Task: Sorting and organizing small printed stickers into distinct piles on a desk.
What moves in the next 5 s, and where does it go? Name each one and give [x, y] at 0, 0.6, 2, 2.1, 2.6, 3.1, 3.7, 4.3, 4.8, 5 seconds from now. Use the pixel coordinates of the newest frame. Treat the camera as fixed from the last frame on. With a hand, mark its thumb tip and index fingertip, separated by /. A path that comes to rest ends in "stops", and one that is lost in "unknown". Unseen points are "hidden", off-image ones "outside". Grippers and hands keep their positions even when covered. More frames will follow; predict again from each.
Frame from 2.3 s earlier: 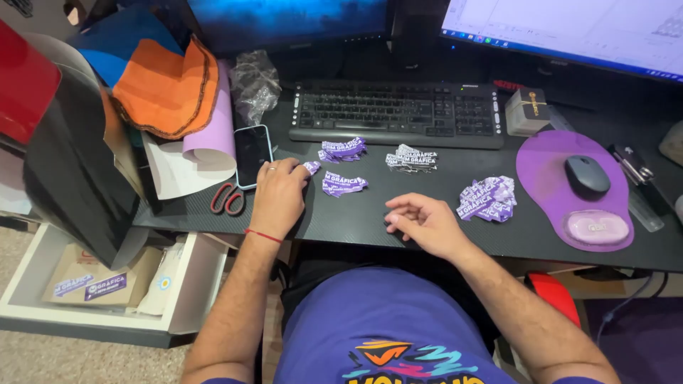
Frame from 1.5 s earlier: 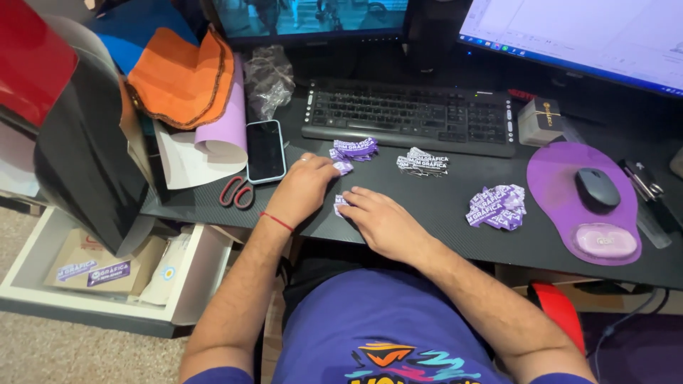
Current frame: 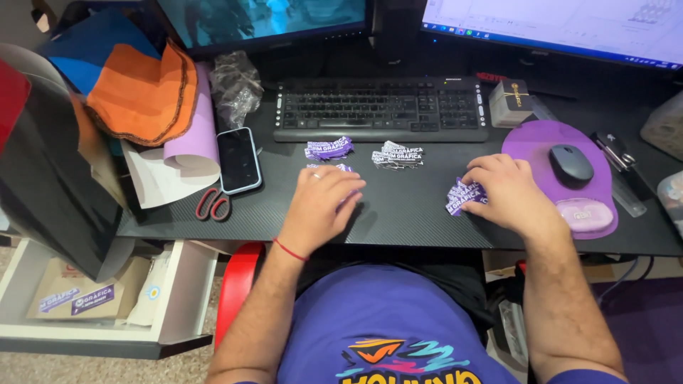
loose pile of purple stickers: hidden [326, 200] [326, 200] [326, 200] [326, 200] [326, 200] [326, 200] [326, 200] [343, 195] [347, 194]
bunch of purple and white stickers: [465, 195] [453, 193] [400, 211] [400, 211] [402, 213] [394, 210] [397, 203] [395, 205] [401, 200] [400, 203]
left hand: [359, 195]/[362, 186] [384, 216]/[388, 212] [385, 211]/[386, 205] [383, 210]/[386, 205] [382, 214]/[390, 214] [371, 207]/[383, 200] [330, 184]/[320, 172] [324, 160]/[323, 157] [354, 212]/[344, 192] [348, 208]/[347, 194]
right hand: [463, 210]/[463, 186] [451, 199]/[452, 195] [392, 213]/[383, 202] [393, 213]/[385, 202] [398, 216]/[391, 211] [388, 209]/[380, 201] [394, 204]/[384, 201] [393, 205]/[382, 201] [399, 205]/[390, 196] [394, 207]/[388, 194]

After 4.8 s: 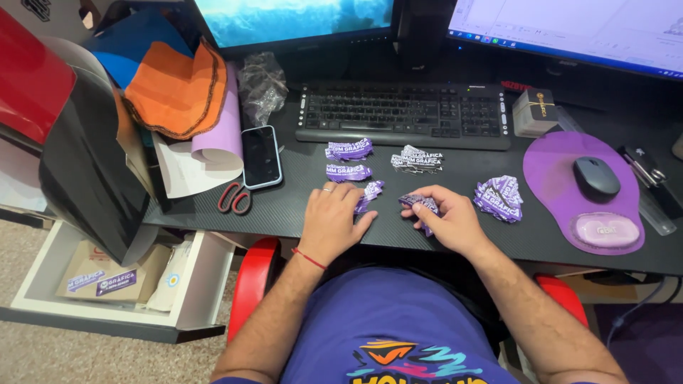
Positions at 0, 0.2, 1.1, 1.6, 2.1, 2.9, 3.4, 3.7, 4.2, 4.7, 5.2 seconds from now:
loose pile of purple stickers: [368, 194] [371, 193] [365, 197] [356, 203] stops
left hand: [371, 215]/[363, 194] [366, 211]/[366, 196] [383, 213]/[387, 200] [350, 199]/[350, 188] [396, 214]/[394, 195] [359, 195]/[359, 190] [395, 215]/[388, 202] [400, 216]/[401, 205] [369, 198]/[371, 192] [356, 197]/[353, 190] [368, 214]/[370, 205]
right hand: [417, 210]/[409, 201] [412, 212]/[406, 200] [410, 213]/[403, 207] [413, 213]/[403, 203] [406, 220]/[402, 204] [410, 219]/[403, 202] [404, 225]/[401, 205] [402, 226]/[400, 208] [405, 221]/[401, 208] [416, 213]/[407, 203] [417, 217]/[406, 205]

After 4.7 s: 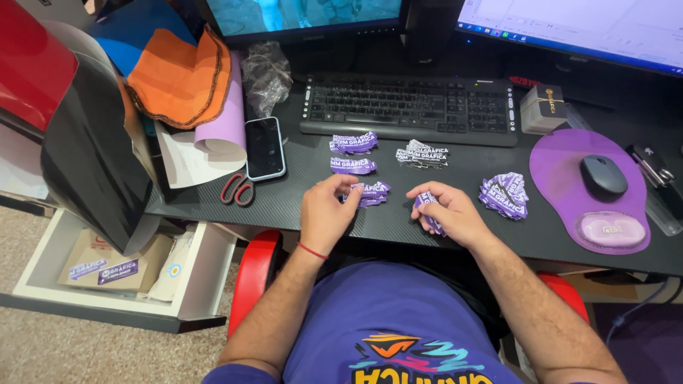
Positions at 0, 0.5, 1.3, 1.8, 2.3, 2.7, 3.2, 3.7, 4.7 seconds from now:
purple printed sticker: hidden hidden hidden hidden hidden hidden hidden [401, 214] [416, 158]
left hand: [360, 189]/[357, 182] [372, 206]/[373, 198] [404, 209]/[406, 198] [387, 199]/[391, 191] [351, 190]/[349, 178] [376, 199]/[375, 190] [405, 215]/[405, 201] [393, 208]/[400, 194] [355, 189]/[357, 183]
right hand: [420, 206]/[411, 196] [420, 210]/[410, 198] [405, 223]/[402, 197] [410, 211]/[405, 196] [420, 201]/[410, 196] [418, 213]/[406, 195] [406, 227]/[400, 197] [408, 221]/[405, 196] [411, 217]/[406, 196]

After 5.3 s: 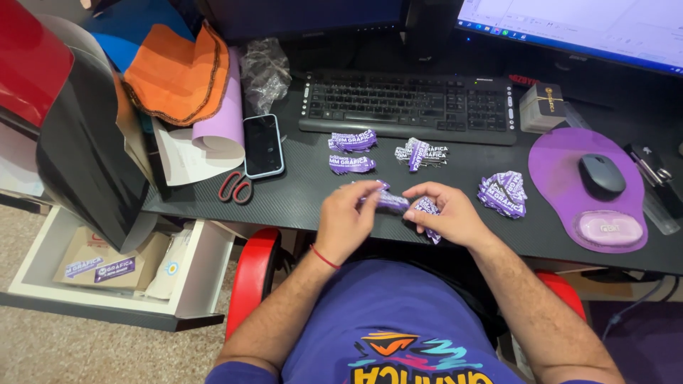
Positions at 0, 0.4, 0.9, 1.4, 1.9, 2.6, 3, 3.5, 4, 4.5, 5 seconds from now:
bunch of purple and white stickers: [425, 209] [425, 209] hidden hidden hidden [418, 196] [418, 200] [414, 209] stops
purple printed sticker: [415, 156] [415, 156] [415, 156] [419, 154] [392, 161] [346, 163] hidden hidden hidden hidden hidden
left hand: [377, 193]/[382, 184] [357, 187]/[359, 180] [364, 207]/[365, 182] [360, 201]/[362, 192] [363, 188]/[363, 179] [341, 163]/[340, 151] [368, 177]/[361, 165] [399, 211]/[401, 202] [387, 207]/[389, 202] [343, 181]/[343, 172] [363, 189]/[358, 176]
right hand: [408, 216]/[406, 196] [411, 211]/[406, 195] [433, 186]/[417, 183] [417, 174]/[423, 164] [412, 180]/[404, 173] [424, 203]/[406, 184] [416, 208]/[403, 180] [406, 215]/[394, 197] [403, 210]/[397, 206] [409, 207]/[398, 203] [407, 213]/[398, 193]

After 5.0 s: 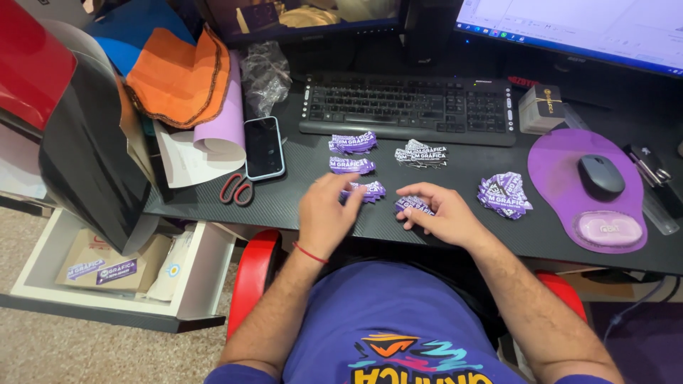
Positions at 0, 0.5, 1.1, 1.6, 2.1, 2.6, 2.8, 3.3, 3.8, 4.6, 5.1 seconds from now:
left hand: [364, 189]/[358, 177] [396, 214]/[397, 201] [377, 202]/[381, 193] [349, 181]/[351, 173] [377, 194]/[375, 187] [353, 180]/[354, 168] [335, 165]/[334, 152] [342, 162]/[330, 148] [399, 207]/[401, 190] [340, 135]/[332, 122] [404, 207]/[404, 195]
right hand: [408, 213]/[398, 194] [397, 224]/[392, 200] [401, 214]/[395, 195] [410, 210]/[398, 185] [404, 214]/[397, 188] [401, 211]/[397, 192] [411, 215]/[397, 192] [405, 216]/[396, 191] [400, 219]/[395, 190] [404, 214]/[398, 185] [400, 217]/[397, 186]

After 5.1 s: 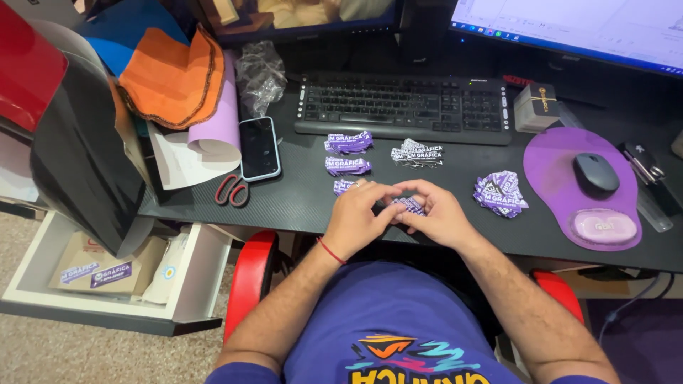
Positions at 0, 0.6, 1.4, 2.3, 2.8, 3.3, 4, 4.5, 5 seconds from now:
purple sticker with white back: hidden [389, 159] [389, 159] [389, 159] [389, 159] [389, 159] [395, 141] [350, 136] [348, 163]
left hand: [400, 207]/[401, 194] [377, 202]/[381, 190] [357, 193]/[363, 181] [391, 210]/[394, 199] [350, 179]/[352, 169] [350, 182]/[344, 171] [392, 153]/[388, 139] [343, 133]/[346, 123] [343, 161]/[343, 153]
right hand: [396, 217]/[393, 186] [401, 206]/[394, 192] [405, 203]/[397, 192] [400, 210]/[396, 195] stops

